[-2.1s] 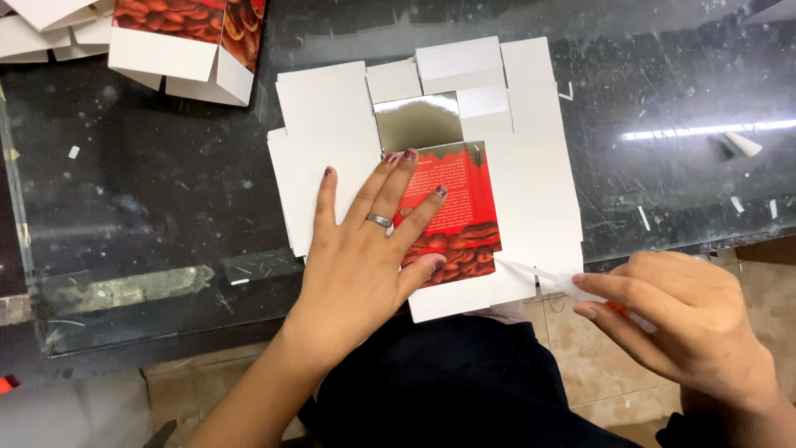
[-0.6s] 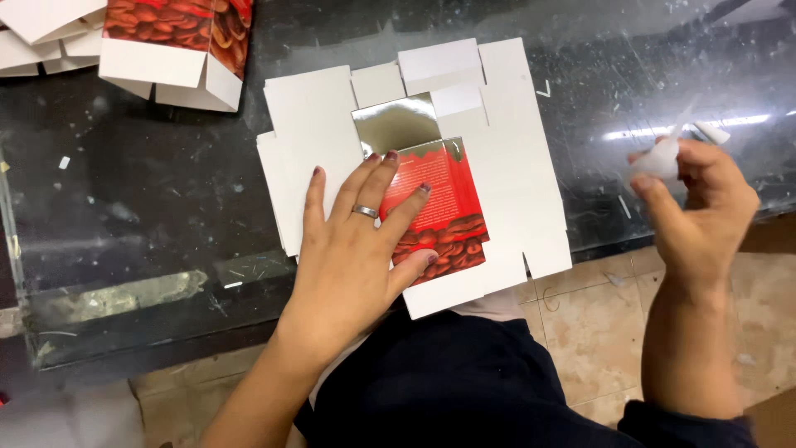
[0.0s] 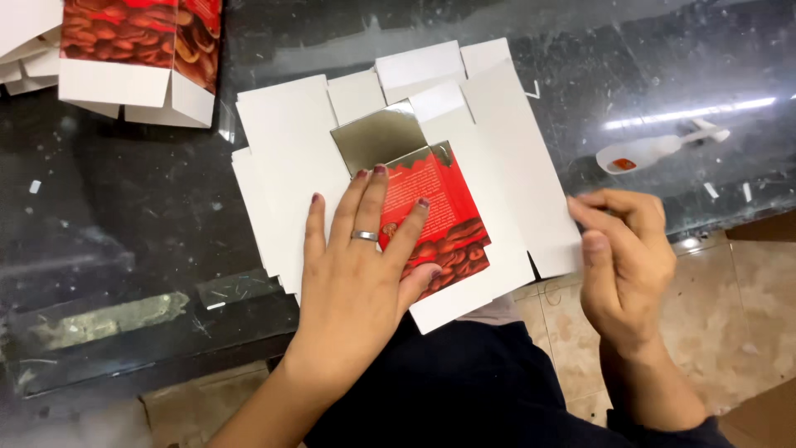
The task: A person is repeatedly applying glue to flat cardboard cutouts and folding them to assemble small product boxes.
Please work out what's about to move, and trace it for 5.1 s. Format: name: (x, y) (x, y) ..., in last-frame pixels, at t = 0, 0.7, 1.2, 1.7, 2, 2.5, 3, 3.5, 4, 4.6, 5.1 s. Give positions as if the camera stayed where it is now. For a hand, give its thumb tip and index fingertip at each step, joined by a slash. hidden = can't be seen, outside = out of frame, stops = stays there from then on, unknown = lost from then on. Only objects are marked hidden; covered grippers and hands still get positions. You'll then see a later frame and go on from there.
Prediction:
red printed cardboard carton: (450, 214) (437, 209) (420, 189) (417, 187) (416, 190) (415, 196) (412, 176) (459, 228) (460, 236) (483, 274) (468, 255)
left hand: (437, 263)/(421, 201) (432, 271)/(424, 207) (421, 240)/(408, 179) (421, 240)/(409, 179) (420, 245)/(410, 180) (403, 242)/(363, 170) (388, 246)/(330, 178) (434, 284)/(377, 189) (433, 283)/(360, 189) (493, 325)/(473, 235) (490, 282)/(488, 205)
right hand: (590, 227)/(567, 198) (491, 228)/(485, 149) (461, 208)/(451, 133) (450, 209)/(449, 138) (450, 208)/(444, 136) (472, 205)/(467, 130) (471, 221)/(491, 139) (489, 175)/(499, 116) (525, 164)/(581, 45) (582, 248)/(627, 104) (548, 240)/(628, 104)

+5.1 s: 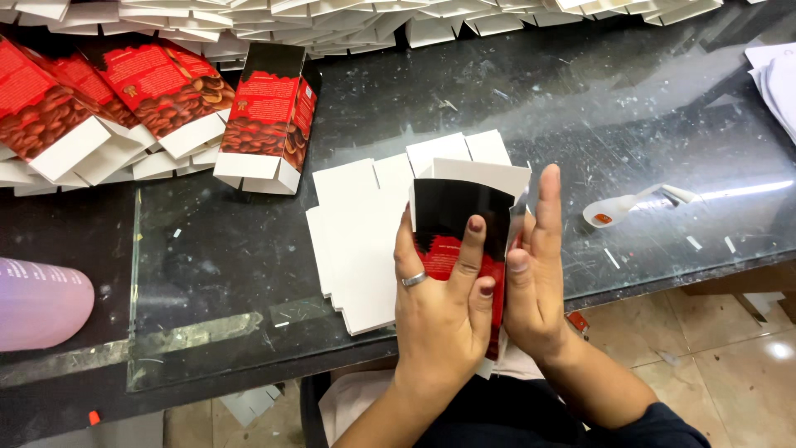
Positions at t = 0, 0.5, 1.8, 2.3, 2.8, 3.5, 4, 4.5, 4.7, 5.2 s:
small white glue bottle: (609, 212) (609, 212) (609, 212) (609, 212) (609, 212) (596, 216) (537, 207) (534, 208) (535, 208) (541, 242)
red printed cardboard carton: (468, 261) (437, 222) hidden hidden hidden hidden hidden hidden hidden hidden
red printed cardboard carton: (373, 236) (373, 236) (373, 236) (442, 207) (441, 244) (438, 240) stops
left hand: (483, 278)/(475, 222) (443, 256)/(370, 207) unknown
right hand: (519, 248)/(564, 168) (487, 217)/(488, 155) unknown

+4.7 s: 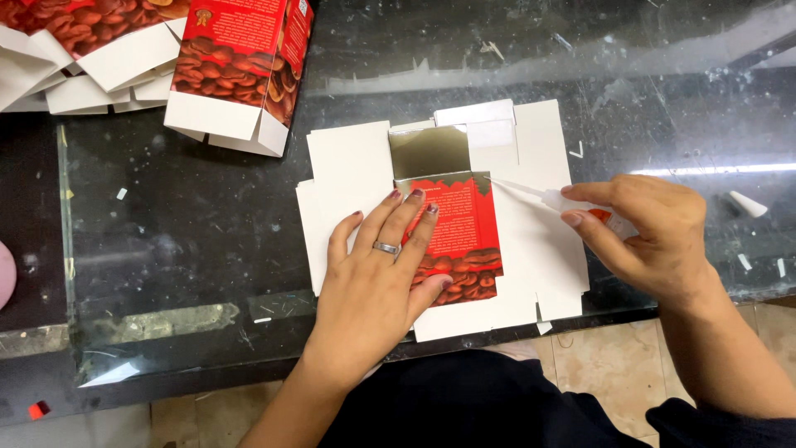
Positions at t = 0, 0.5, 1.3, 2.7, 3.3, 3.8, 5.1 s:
small white glue bottle: (591, 212) (593, 259) (602, 308) (688, 251) (675, 214) stops
left hand: (447, 277)/(430, 216) (447, 275)/(431, 216) (446, 277)/(430, 216) (446, 279)/(430, 222) (463, 288)/(442, 225) (459, 295)/(443, 229) (460, 294)/(441, 226)
right hand: (571, 208)/(573, 198) (574, 259)/(574, 241) (582, 314)/(580, 295) (656, 274)/(668, 231) (602, 293)/(599, 239) (535, 247)/(526, 197) (512, 253)/(501, 195)

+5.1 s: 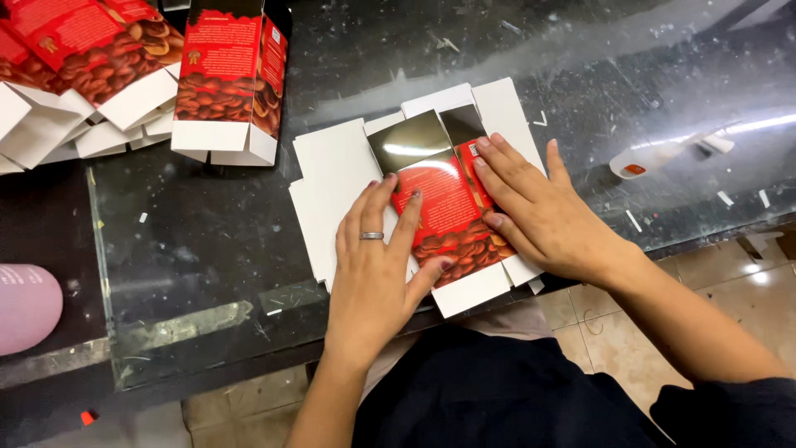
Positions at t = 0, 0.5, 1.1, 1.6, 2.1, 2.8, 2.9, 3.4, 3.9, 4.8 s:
red printed cardboard carton: (448, 212) (458, 216) (464, 218) (494, 234) (506, 252) (479, 265) (477, 265) (461, 271) (471, 291) (484, 273)
left hand: (449, 258)/(421, 196) (453, 241)/(397, 173) (447, 236)/(431, 184) (456, 266)/(459, 214) (485, 278)/(474, 238) (453, 280)/(396, 210) (456, 279)/(395, 211) (428, 283)/(372, 214) (459, 308)/(372, 232) (505, 344)/(487, 252)
right hand: (493, 216)/(475, 165) (489, 219)/(472, 166) (505, 223)/(496, 164) (603, 219)/(594, 140) (546, 214)/(587, 144) (517, 226)/(574, 146) (514, 225)/(579, 147) (532, 253)/(562, 163) (533, 274)/(564, 190) (530, 305)/(545, 194)

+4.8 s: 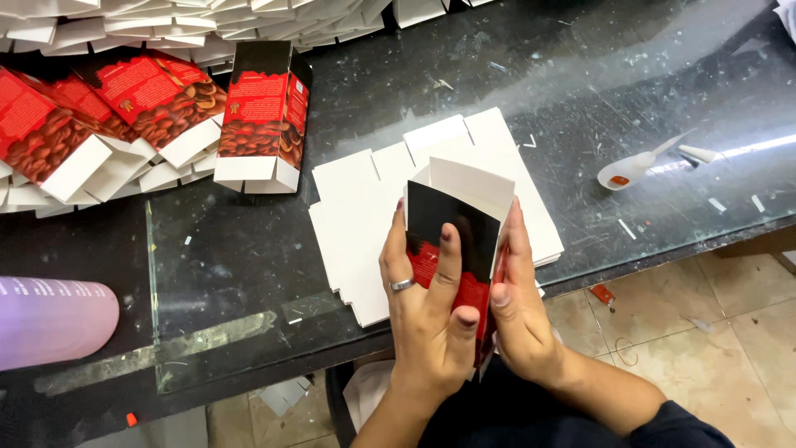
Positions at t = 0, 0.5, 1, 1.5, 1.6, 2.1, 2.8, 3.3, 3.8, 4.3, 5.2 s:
red printed cardboard carton: (458, 261) (456, 253) (448, 245) (468, 245) (468, 241) (461, 225) (474, 218) (430, 233) (413, 229) (400, 228) hidden
left hand: (470, 313)/(451, 238) (456, 314)/(434, 237) (432, 278)/(390, 218) (460, 280)/(440, 222) (464, 276)/(452, 223) (481, 281)/(478, 236) (486, 280)/(456, 300) (424, 286)/(384, 228) (394, 270)/(386, 222) (381, 269)/(366, 227) (323, 271)/(274, 253)
right hand: (500, 288)/(515, 199) (469, 326)/(495, 256) (503, 225)/(517, 158) (545, 289)/(530, 208) (543, 290)/(535, 211) (496, 240)/(504, 188) (523, 227)/(533, 213) (535, 221)/(522, 180) (509, 231)/(488, 188) (512, 261)/(477, 233) outside

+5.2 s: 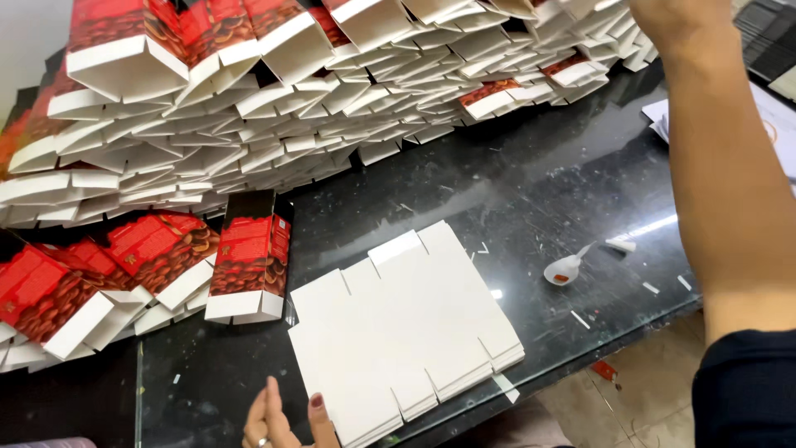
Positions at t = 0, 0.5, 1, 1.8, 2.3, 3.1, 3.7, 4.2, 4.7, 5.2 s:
small white glue bottle: (563, 270) (563, 270) (563, 270) (536, 292) (501, 298) (499, 300) (521, 344) (541, 378) (523, 341) (583, 284)
red printed cardboard carton: (400, 330) (403, 329) (415, 330) (425, 348) stops
left hand: (309, 400)/(262, 386) (320, 394)/(294, 369) (470, 390)/(418, 322) (409, 381)/(392, 332) (412, 382)/(396, 333) unknown
right hand: (698, 71)/(759, 17) (446, 426)/(416, 371) (467, 432)/(474, 393) (529, 303)/(529, 302) (485, 301)/(483, 288) (483, 302)/(482, 290) (501, 350)/(499, 333) (522, 391)/(514, 369) (506, 346)/(503, 330) (569, 300)/(573, 270)

